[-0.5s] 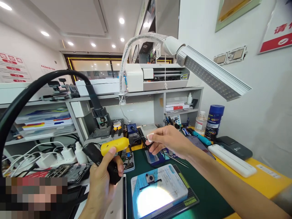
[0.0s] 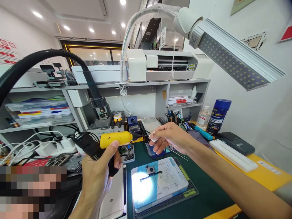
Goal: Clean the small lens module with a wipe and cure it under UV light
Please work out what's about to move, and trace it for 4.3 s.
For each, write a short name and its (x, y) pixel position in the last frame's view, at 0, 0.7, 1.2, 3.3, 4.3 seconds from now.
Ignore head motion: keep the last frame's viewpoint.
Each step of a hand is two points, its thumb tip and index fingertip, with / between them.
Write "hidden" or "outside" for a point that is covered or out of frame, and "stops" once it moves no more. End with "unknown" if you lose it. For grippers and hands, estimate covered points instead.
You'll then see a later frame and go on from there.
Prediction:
black flashlight: (94, 151) (94, 150) (114, 145) (120, 161) (135, 158)
yellow squeeze bottle: (116, 139) (118, 140) (125, 134) hidden (179, 130)
small white wipe: (153, 137) (153, 138) (169, 129) (184, 131) (153, 162)
left hand: (120, 141)/(116, 146) (120, 142)/(116, 144) (132, 136)/(130, 142) (137, 155)/(132, 157) (150, 163)/(149, 165)
right hand: (150, 138)/(150, 142) (151, 139)/(151, 142) (167, 131)/(166, 134) (181, 129)/(181, 132) (151, 163)/(151, 169)

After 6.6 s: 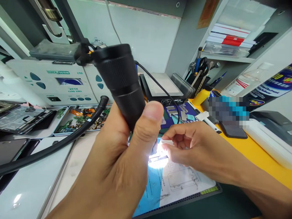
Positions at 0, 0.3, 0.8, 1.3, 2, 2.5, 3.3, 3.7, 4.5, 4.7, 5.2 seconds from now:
black flashlight: (136, 104) (138, 105) (128, 103) (123, 100) (124, 98) (125, 98) (127, 98) (123, 96) (125, 95) stops
small white wipe: (166, 143) (167, 146) (164, 147) (163, 147) (162, 149) (162, 148) (166, 148) hidden hidden hidden hidden
right hand: (162, 147)/(164, 153) (162, 155)/(163, 157) (161, 153)/(160, 153) (159, 153)/(159, 155) (160, 153)/(160, 156) (160, 153)/(159, 155) (163, 154)/(161, 154) (167, 156)/(165, 156) (162, 156)/(158, 156) stops

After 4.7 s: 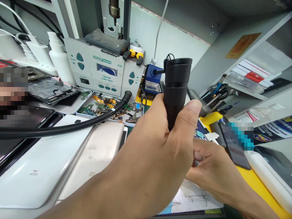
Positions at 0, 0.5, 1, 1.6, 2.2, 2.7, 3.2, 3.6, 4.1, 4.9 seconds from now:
black flashlight: (175, 97) (176, 96) (173, 96) (170, 103) (170, 109) (169, 105) (169, 102) (169, 101) (169, 100) (164, 108)
small white wipe: hidden hidden (194, 151) (182, 153) (184, 156) (181, 160) (183, 158) (183, 158) (182, 157) (184, 150)
left hand: (201, 102)/(192, 116) (199, 98)/(191, 113) (199, 99)/(189, 114) (195, 105)/(186, 122) (191, 108)/(181, 118) unknown
right hand: (178, 162)/(174, 161) (178, 161)/(174, 162) (180, 157)/(181, 155) (180, 151)/(175, 156) (186, 159)/(180, 160) (185, 166)/(177, 160) (183, 161)/(175, 157) (182, 161)/(174, 157) (182, 160)/(174, 156) (186, 152)/(178, 151)

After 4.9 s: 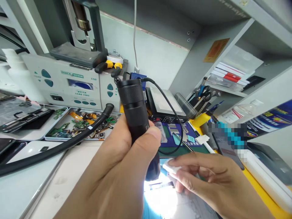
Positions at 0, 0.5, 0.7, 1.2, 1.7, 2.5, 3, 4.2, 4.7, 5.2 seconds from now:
black flashlight: (139, 125) (139, 124) (137, 125) (136, 125) (135, 125) (135, 127) (134, 129) (137, 129) (140, 127) (141, 124)
small white wipe: (171, 167) (167, 163) (169, 165) (171, 161) (172, 162) (172, 159) (171, 166) (171, 166) (167, 170) (169, 171)
left hand: (160, 120)/(149, 127) (159, 125)/(158, 137) (160, 122)/(153, 126) (161, 121)/(149, 123) (161, 121)/(148, 124) (160, 121)/(148, 124) (158, 122)/(147, 127) (156, 124)/(152, 137) (156, 129)/(158, 144) (162, 132)/(156, 145)
right hand: (172, 169)/(165, 168) (170, 168)/(167, 171) (170, 166)/(163, 154) (178, 165)/(168, 167) (169, 163)/(165, 154) (172, 162)/(165, 152) (171, 164)/(166, 162) (168, 169)/(186, 182) (165, 176)/(191, 197) (167, 178)/(191, 189)

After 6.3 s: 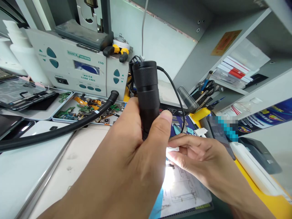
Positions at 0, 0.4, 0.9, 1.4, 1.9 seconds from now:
small white wipe: (172, 149) (172, 153) stops
left hand: (169, 112)/(164, 123) (173, 107)/(168, 124) (171, 106)/(169, 122) stops
right hand: (170, 152)/(166, 149) (170, 158)/(167, 153) (168, 159)/(183, 160) (168, 162)/(186, 164) (171, 159)/(191, 167)

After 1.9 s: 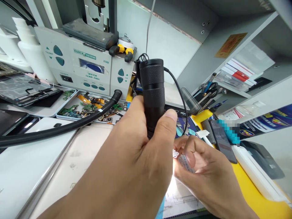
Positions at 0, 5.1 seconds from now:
black flashlight: (155, 101) (185, 100)
left hand: (176, 106)/(173, 123) (208, 106)/(190, 114)
right hand: (173, 160)/(194, 168) (178, 155)/(176, 154)

